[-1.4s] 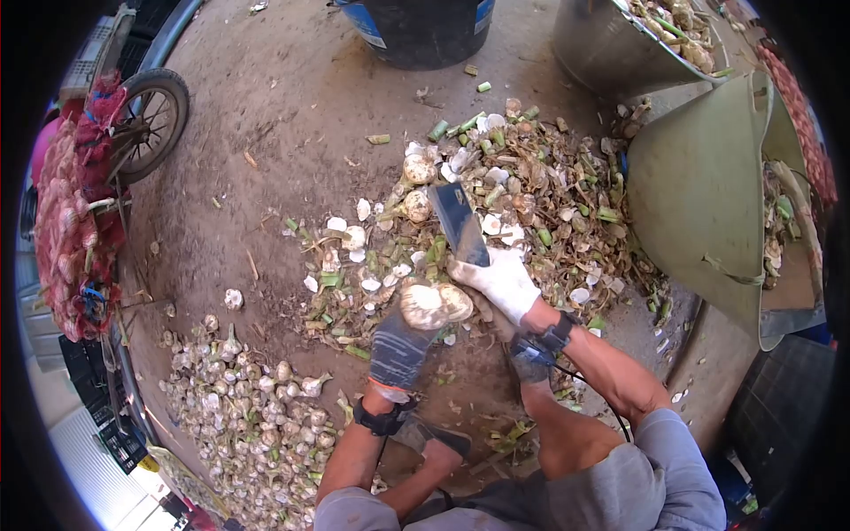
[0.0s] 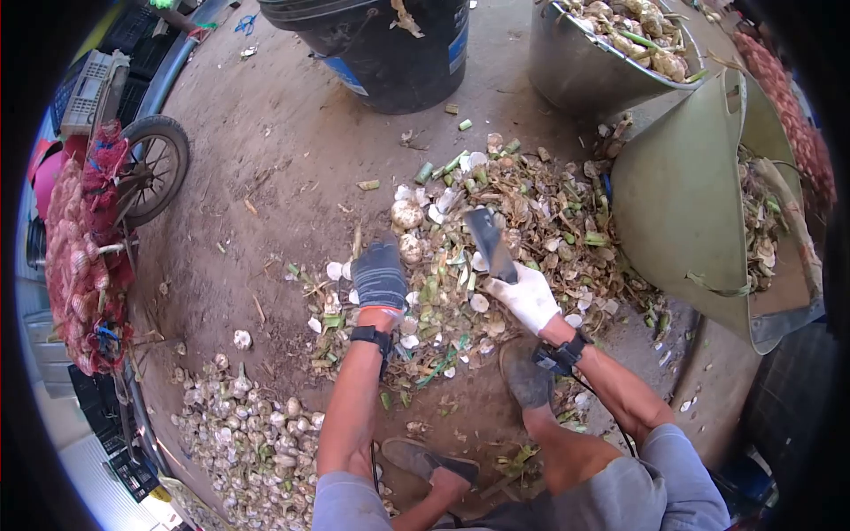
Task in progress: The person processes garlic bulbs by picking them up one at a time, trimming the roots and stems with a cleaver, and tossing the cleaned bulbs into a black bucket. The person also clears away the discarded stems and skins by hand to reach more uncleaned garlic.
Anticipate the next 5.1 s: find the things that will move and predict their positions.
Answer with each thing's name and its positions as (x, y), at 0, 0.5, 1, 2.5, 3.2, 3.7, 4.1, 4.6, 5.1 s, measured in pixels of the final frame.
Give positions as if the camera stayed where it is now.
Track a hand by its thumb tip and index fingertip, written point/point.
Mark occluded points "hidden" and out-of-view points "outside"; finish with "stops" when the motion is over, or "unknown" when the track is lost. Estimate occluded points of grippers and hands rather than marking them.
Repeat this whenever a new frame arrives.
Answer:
cleaver: (490, 244) (408, 301) (480, 263) (447, 308) (443, 334) (481, 296) (486, 288) (434, 293) (426, 305)
garlic bulb with stem: (410, 248) (408, 288) (396, 269) (449, 345) (442, 357) (368, 450) (368, 450) hidden hidden
garlic bulb with stem: (406, 214) (406, 214) (406, 214) (401, 332) (392, 339) (218, 419) hidden hidden hidden
small garlic bulb with long stem: (352, 265) (352, 265) (352, 265) (352, 265) (352, 265) (352, 265) (358, 265) (392, 326) (413, 333)
left hand: (392, 265)/(384, 240) (423, 321)/(417, 304) (404, 278)/(390, 256) (422, 354)/(419, 326) (427, 355)/(437, 325) (214, 429)/(223, 409) (362, 266)/(343, 251) (414, 332)/(401, 309) (444, 358)/(426, 327)
right hand: (486, 283)/(490, 280) (457, 309)/(454, 299) (494, 290)/(499, 282) (492, 299)/(486, 291) (476, 340)/(469, 329) (495, 319)/(502, 316) (495, 316)/(500, 309) (460, 303)/(461, 302) (427, 328)/(422, 306)

